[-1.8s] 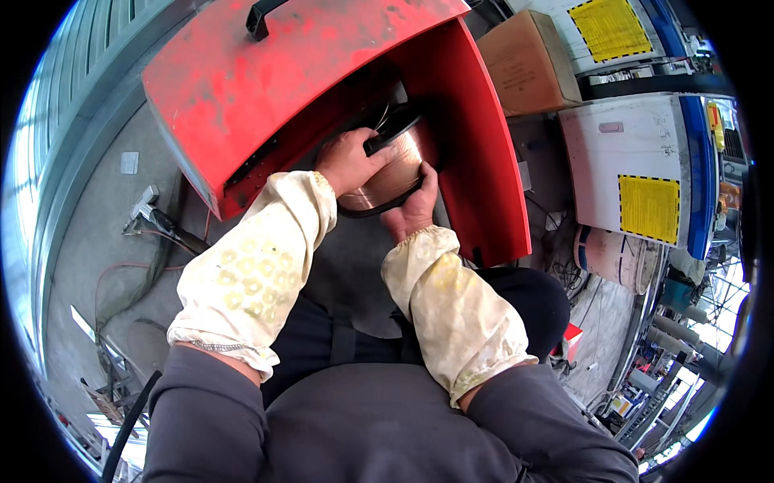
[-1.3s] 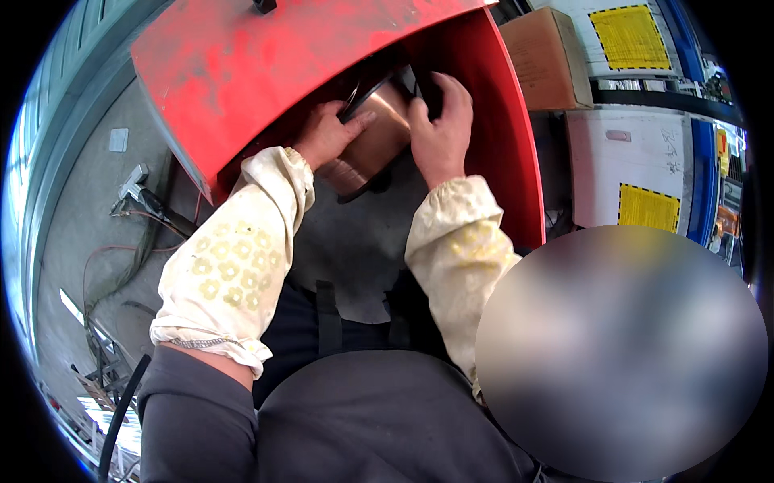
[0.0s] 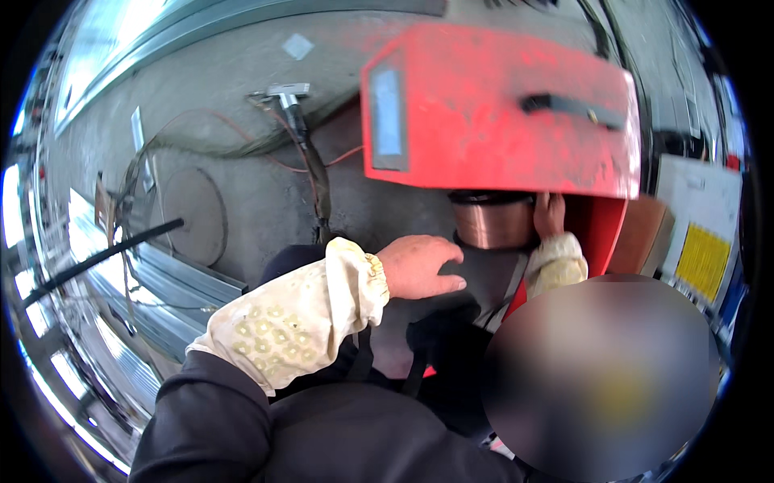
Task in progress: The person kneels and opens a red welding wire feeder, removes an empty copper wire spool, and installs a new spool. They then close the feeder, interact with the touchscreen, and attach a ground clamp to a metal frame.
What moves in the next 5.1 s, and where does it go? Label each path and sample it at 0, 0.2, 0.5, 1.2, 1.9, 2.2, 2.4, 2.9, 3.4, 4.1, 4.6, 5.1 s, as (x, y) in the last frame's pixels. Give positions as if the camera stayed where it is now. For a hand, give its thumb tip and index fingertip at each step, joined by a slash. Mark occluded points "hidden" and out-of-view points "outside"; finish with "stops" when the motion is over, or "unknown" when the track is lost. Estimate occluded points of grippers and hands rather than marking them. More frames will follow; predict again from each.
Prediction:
copper wire spool with black flanges: (492, 220) (502, 222) (523, 206) (542, 213) (533, 210) (538, 218) (536, 229) (511, 215) (506, 199) (508, 200) (510, 203) (516, 202)
left hand: (457, 282)/(453, 260) (408, 218)/(393, 217) (359, 142)/(359, 139) (378, 153)/(375, 150) (380, 146)/(378, 141) (380, 142)/(380, 134) (380, 144)/(380, 134) (360, 129)/(366, 120) (351, 117)/(354, 112) (351, 117)/(351, 112) (357, 119)/(358, 116) (358, 118)/(359, 115)
right hand: (542, 185)/(539, 176) (556, 189)/(553, 182) (577, 179)/(571, 176) (588, 189)/(589, 187) (582, 186)/(584, 183) (593, 190)/(592, 185) (593, 193)/(592, 188) (570, 178)/(565, 170) (561, 165)/(556, 168) (565, 166)/(558, 163) (567, 169)/(561, 166) (573, 169)/(566, 164)

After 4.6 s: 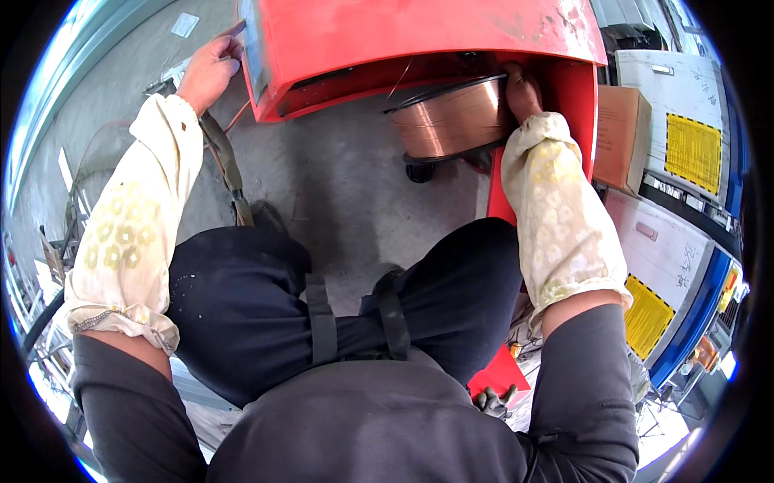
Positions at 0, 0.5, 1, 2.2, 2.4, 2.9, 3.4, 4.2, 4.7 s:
copper wire spool with black flanges: (450, 118) (458, 118) (458, 116) (480, 110) (474, 110) (479, 110) (477, 111) (472, 112) (473, 117)
left hand: (233, 62)/(234, 58) (234, 60)/(235, 58) (228, 63)/(228, 60) (245, 51)/(245, 48) (239, 57)/(236, 56) (244, 56)/(242, 55) (244, 58)/(243, 57) (243, 60)/(246, 55) (403, 169)/(414, 128)
right hand: (510, 63)/(502, 65) (516, 65)/(508, 64) (517, 63)/(506, 64) (549, 88)/(545, 99) (545, 85)/(541, 94) (549, 86)/(549, 98) (549, 85)/(548, 87) (544, 88)/(542, 89) (545, 92)/(541, 94)

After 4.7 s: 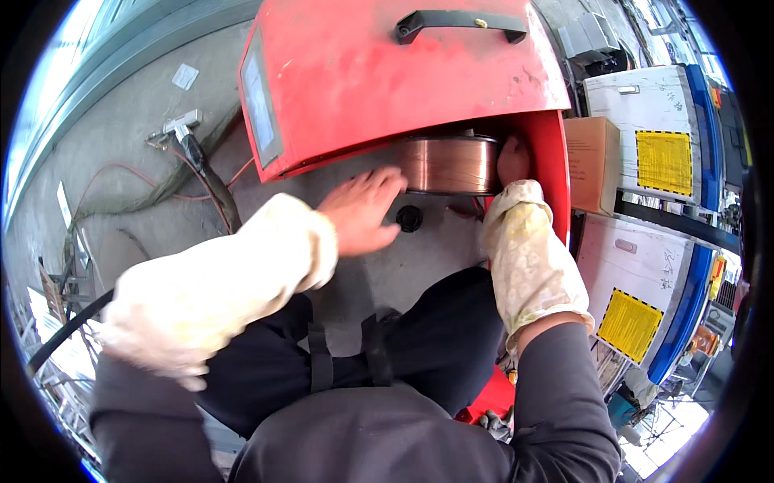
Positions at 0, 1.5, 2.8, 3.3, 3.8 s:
copper wire spool with black flanges: (449, 164) (436, 161) (432, 163) (429, 180) (435, 197)
left hand: (391, 225)/(398, 188) (398, 141)/(394, 128) (400, 142)/(398, 133) (410, 172)/(401, 159) (421, 220)/(422, 184)
right hand: (512, 133)/(509, 134) (500, 124)/(499, 117) (485, 142)/(484, 133) (481, 151)/(477, 135) (474, 151)/(466, 136)

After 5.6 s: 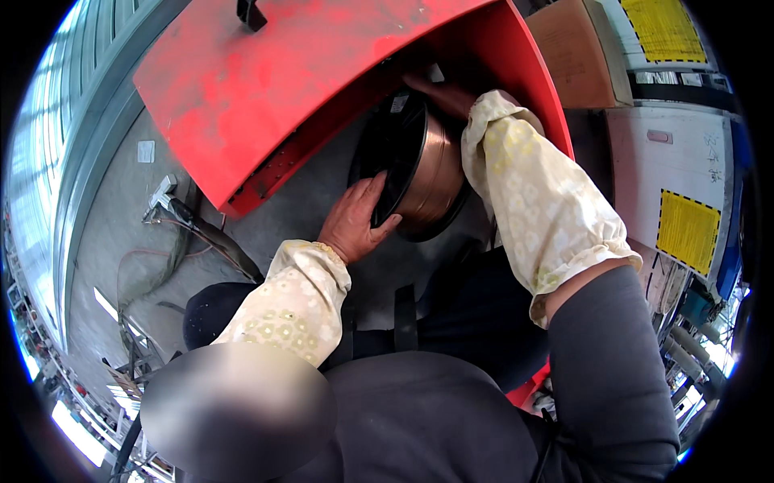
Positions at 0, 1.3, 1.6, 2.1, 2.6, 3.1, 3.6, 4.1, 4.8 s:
copper wire spool with black flanges: (409, 165) (397, 186) (397, 187) (393, 188) (396, 188) (400, 190) (402, 187) (398, 190) (386, 195)
left hand: (401, 217)/(383, 170) (418, 225)/(393, 187) (422, 228)/(398, 188) (414, 234)/(393, 190) (418, 231)/(399, 185) (421, 246)/(400, 191) (345, 189)/(342, 201) (343, 200)/(334, 212) (327, 196)/(319, 207)
right hand: (403, 73)/(420, 48) (405, 97)/(409, 108) (409, 103)/(411, 112) (414, 110)/(408, 129) (440, 112)/(441, 129) (432, 127)/(443, 141) (426, 120)/(434, 132) (432, 133)/(435, 145) (450, 147)/(437, 152)

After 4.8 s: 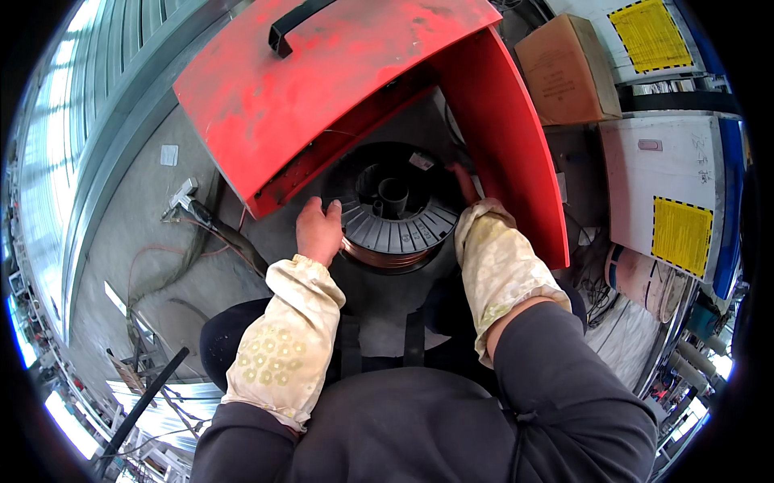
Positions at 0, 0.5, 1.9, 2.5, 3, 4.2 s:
copper wire spool with black flanges: (392, 205) (381, 200) (399, 156) (398, 160) (386, 170) (391, 161)
left hand: (338, 202)/(331, 213) (329, 173)/(324, 185) (349, 111)/(343, 123) (352, 108)/(356, 125) (338, 99)/(332, 106) (351, 79)/(347, 85)
right hand: (451, 163)/(440, 168) (442, 173)/(428, 174) (480, 129)/(483, 115) (471, 158)/(466, 174) (412, 182)/(394, 187) (443, 166)/(417, 174)

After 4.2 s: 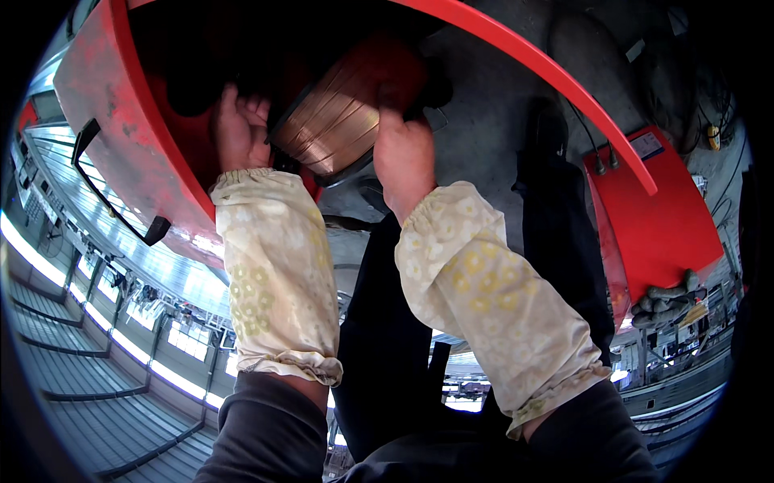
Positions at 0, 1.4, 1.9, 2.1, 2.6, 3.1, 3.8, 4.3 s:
copper wire spool with black flanges: (342, 111) (366, 124) (364, 124) (368, 125) (352, 108) (360, 106) (369, 99) (332, 96)
left hand: (233, 84)/(238, 89) (259, 95)/(262, 94) (246, 107)/(253, 100) (249, 124)/(256, 116) (293, 137)/(285, 117) (293, 134)/(287, 120) (299, 137)/(292, 128) (260, 158)/(251, 147)
right hand: (387, 84)/(381, 94) (423, 95)/(402, 105) (429, 103)/(407, 112) (431, 107)/(411, 112) (443, 106)/(393, 90) (386, 83)/(357, 83) (365, 72)/(338, 73) (351, 52)/(327, 57)

